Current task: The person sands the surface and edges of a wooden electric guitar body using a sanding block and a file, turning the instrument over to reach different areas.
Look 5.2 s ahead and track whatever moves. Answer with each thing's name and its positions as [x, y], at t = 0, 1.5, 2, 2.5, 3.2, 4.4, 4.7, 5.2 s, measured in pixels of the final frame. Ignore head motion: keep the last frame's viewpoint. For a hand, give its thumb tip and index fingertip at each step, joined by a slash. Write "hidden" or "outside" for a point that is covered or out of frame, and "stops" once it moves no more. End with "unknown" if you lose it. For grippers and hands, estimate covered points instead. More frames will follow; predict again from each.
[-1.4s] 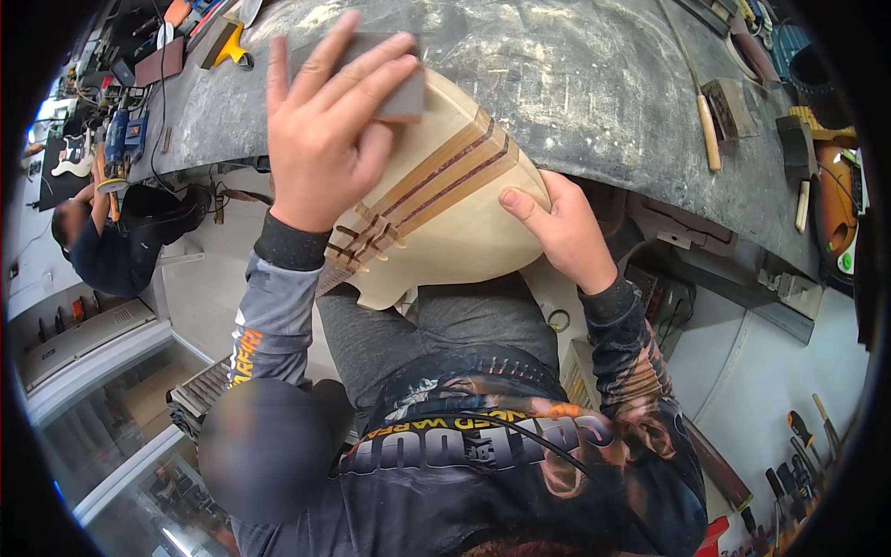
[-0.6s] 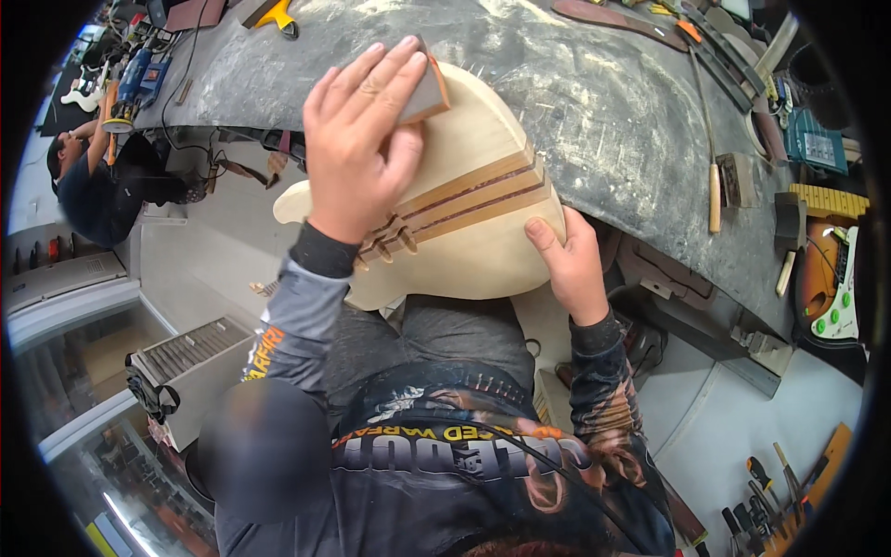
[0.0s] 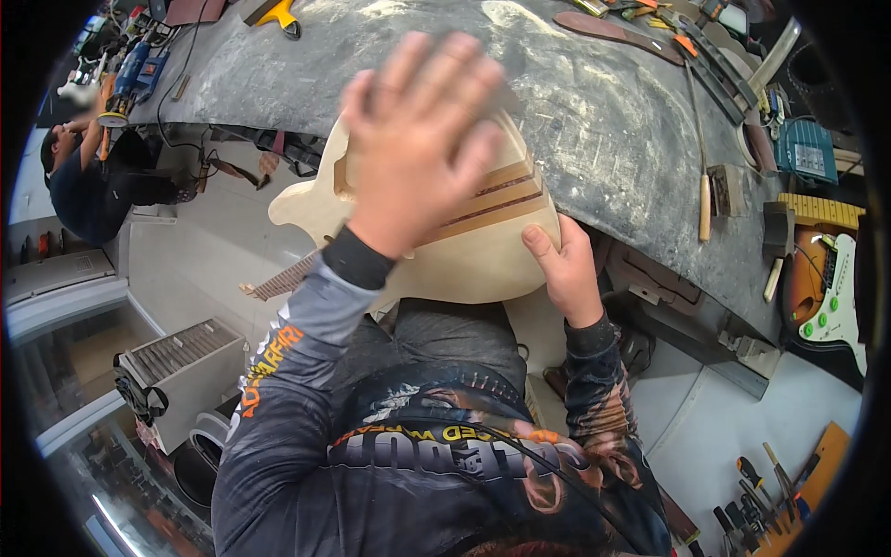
unfinished wooden electric guitar: [425, 223] [427, 229] [430, 222] [426, 230] [409, 227] [418, 225] [418, 243] [406, 220]
flat sanding block: [452, 86] [462, 106] [429, 104] [477, 97] [352, 131] [335, 138] [432, 104] [256, 62]
left hand: [481, 135]/[487, 75] [482, 164]/[521, 127] [445, 137]/[450, 75] [496, 142]/[513, 85] [406, 145]/[384, 86] [369, 161]/[359, 104] [459, 139]/[479, 81] [269, 91]/[253, 55]
right hand: [525, 229]/[521, 216] [531, 226]/[528, 210] [562, 235]/[573, 231] [489, 173]/[522, 120] [475, 176]/[509, 121] [481, 183]/[509, 132] [497, 178]/[522, 129] [492, 167]/[517, 109]

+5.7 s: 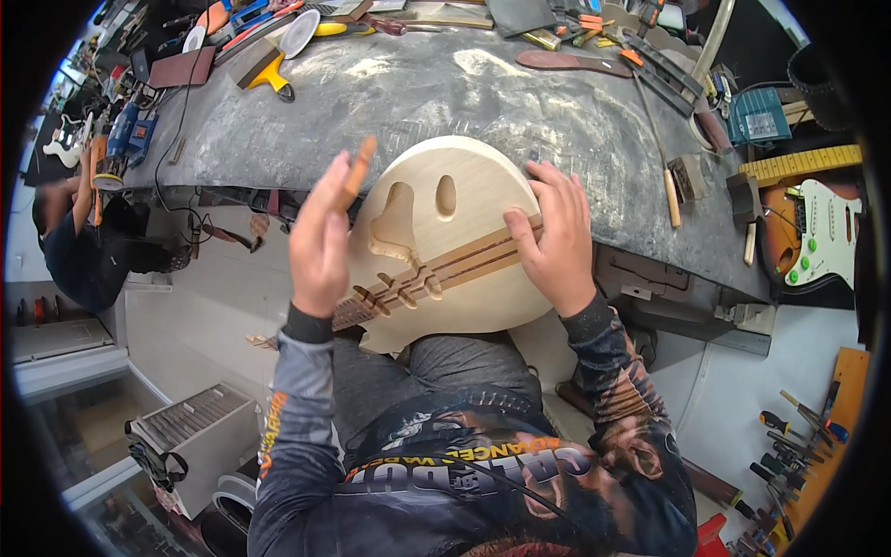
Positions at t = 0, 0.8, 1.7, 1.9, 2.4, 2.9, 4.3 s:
unfinished wooden electric guitar: [434, 260] [440, 280] [421, 268] [421, 267] [446, 260] [440, 264] [445, 253]
flat sanding block: [356, 173] [502, 175] [305, 216] [298, 107] [312, 106] stops
long round file with wooden handle: [660, 150] [660, 150] [660, 150] [660, 150] [639, 110] [538, 260] [493, 229]
left hand: [337, 203]/[345, 156] [488, 200]/[529, 167] [306, 248]/[301, 211] [304, 139]/[299, 106] [397, 212]/[413, 175] [488, 349]/[499, 288] [445, 290]/[474, 249]
right hand: [507, 212]/[526, 183] [493, 218]/[526, 179] [504, 211]/[520, 160] [513, 197]/[507, 149] [640, 120]/[647, 120] [533, 269]/[519, 288] [565, 201]/[565, 167]

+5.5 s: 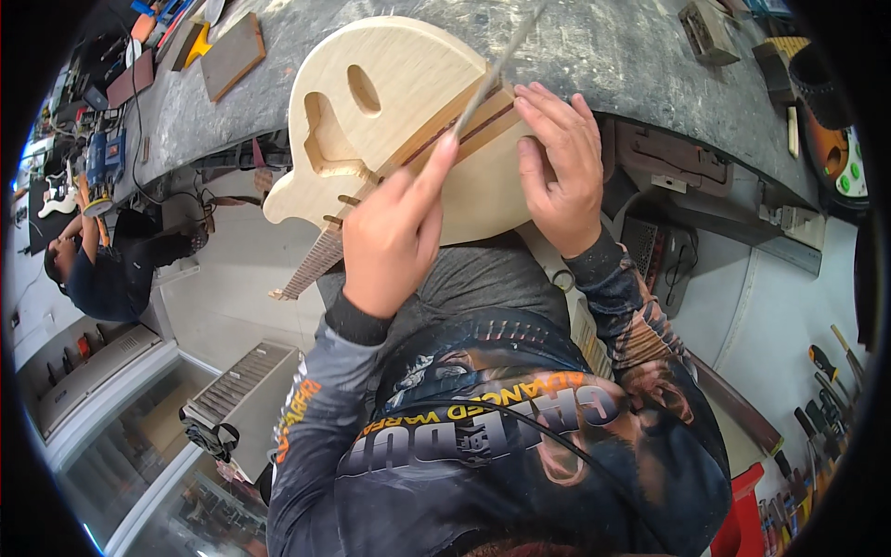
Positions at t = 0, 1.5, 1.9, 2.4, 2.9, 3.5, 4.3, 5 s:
unfinished wooden electric guitar: [390, 160] [389, 167] [391, 165] [388, 163] [387, 166] [383, 162] [403, 166] [407, 167]
long round file with wooden handle: [461, 123] [427, 160] [425, 151] [409, 104] [373, 67] [371, 88] [357, 49] [340, 46]
left hand: [427, 204]/[454, 144] [413, 218]/[429, 156] [416, 202]/[428, 149] [409, 185]/[410, 119] [398, 158]/[401, 80] [387, 187]/[392, 101] [382, 137]/[388, 65] [359, 124]/[369, 68]
right hand: [527, 140]/[515, 102] [502, 126]/[485, 68] [496, 126]/[476, 65] [487, 118]/[467, 52] [473, 105]/[448, 36] [473, 100]/[450, 37] [470, 98]/[457, 42] [468, 98]/[462, 48]

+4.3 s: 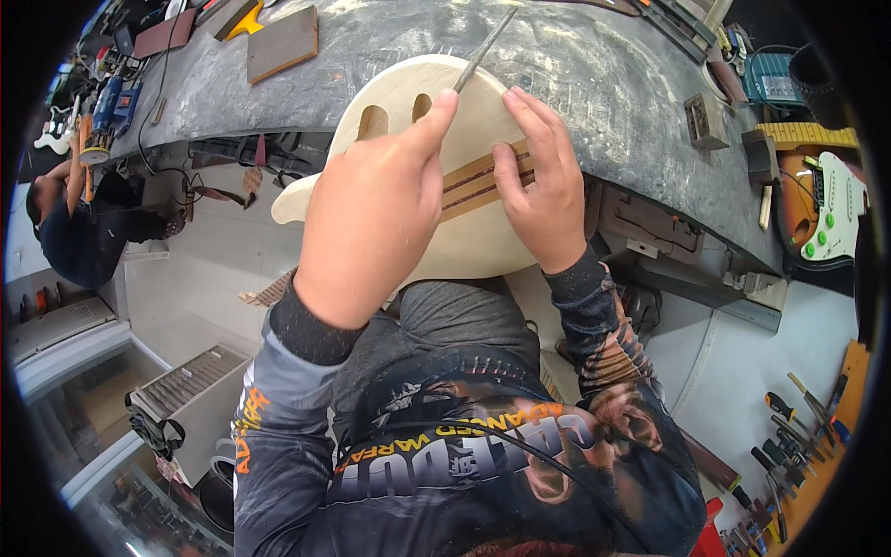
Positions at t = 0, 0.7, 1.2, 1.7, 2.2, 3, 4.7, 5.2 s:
unfinished wooden electric guitar: [432, 195] [434, 197] [430, 195] [432, 198] [418, 192] [411, 192] [432, 194] [416, 188]
long round file with wooden handle: [461, 84] [448, 77] [464, 126] [470, 88] [463, 137] [469, 149] [456, 84] [469, 142]
left hand: [428, 164]/[451, 101] [416, 146]/[435, 98] [428, 188]/[452, 130] [436, 172]/[461, 105] [430, 203]/[452, 138] [428, 200]/[451, 149] [427, 183]/[451, 123] [442, 200]/[460, 140]

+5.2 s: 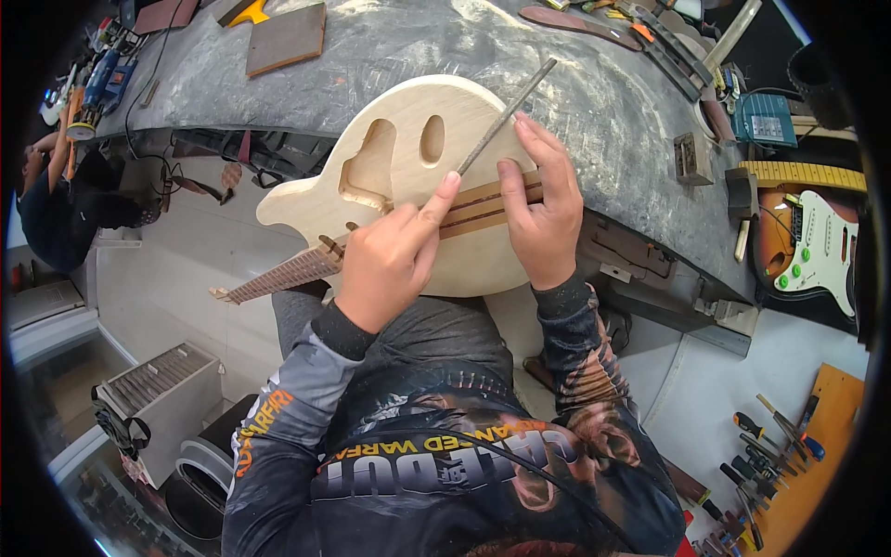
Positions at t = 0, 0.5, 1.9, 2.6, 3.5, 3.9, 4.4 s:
unfinished wooden electric guitar: [411, 202] [421, 212] [393, 222] [389, 223] [400, 214] [378, 225] [380, 233]
long round file with wooden handle: [468, 162] [469, 102] [450, 116] [240, 195] [411, 173] [343, 163] [264, 94]
left hand: [434, 216]/[462, 159] [436, 185]/[465, 119] [442, 187]/[462, 122] [298, 219]/[276, 142] [419, 239]/[444, 172] [399, 226]/[408, 152] [286, 104]/[284, 74]
right hand: [505, 161]/[516, 121] [506, 159]/[519, 120] [529, 175]/[537, 137] [385, 227]/[360, 219] [507, 146]/[512, 99] [477, 119]/[476, 72] [400, 143]/[370, 107]

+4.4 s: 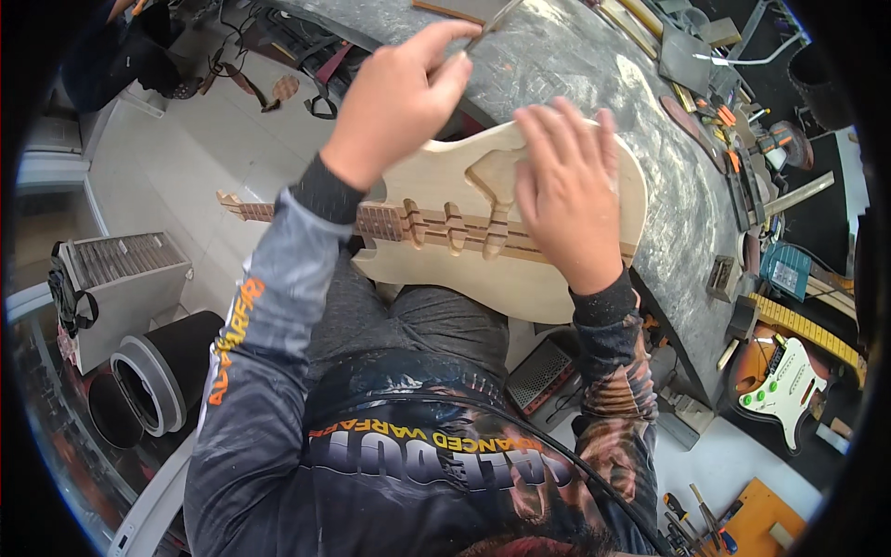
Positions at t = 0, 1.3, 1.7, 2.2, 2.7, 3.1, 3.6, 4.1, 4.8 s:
unfinished wooden electric guitar: [480, 227] [483, 240] [484, 238] [498, 240] [509, 241] [510, 243] [502, 242] [491, 234] [501, 239]
flat sanding block: [459, 7] [479, 1] [481, 9] [532, 185] [546, 172] [537, 173] [608, 195] [644, 234] [547, 164]
long round file with wooden handle: [473, 42] hidden hidden outside stops
left hand: [459, 60]/[466, 30] [491, 19]/outside [482, 23]/outside [532, 226]/[568, 144] [527, 200]/[571, 141] [524, 200]/[563, 135] [578, 232]/[635, 193] [616, 261]/[664, 229] [537, 203]/[575, 150]
right hand: [538, 158]/[533, 113] [589, 154]/[602, 162] [625, 141]/[611, 162] [657, 218]/[635, 199] [649, 217]/[629, 197] [636, 239]/[631, 215] [595, 237]/[628, 223] [599, 236]/[631, 219] [586, 233]/[625, 220]

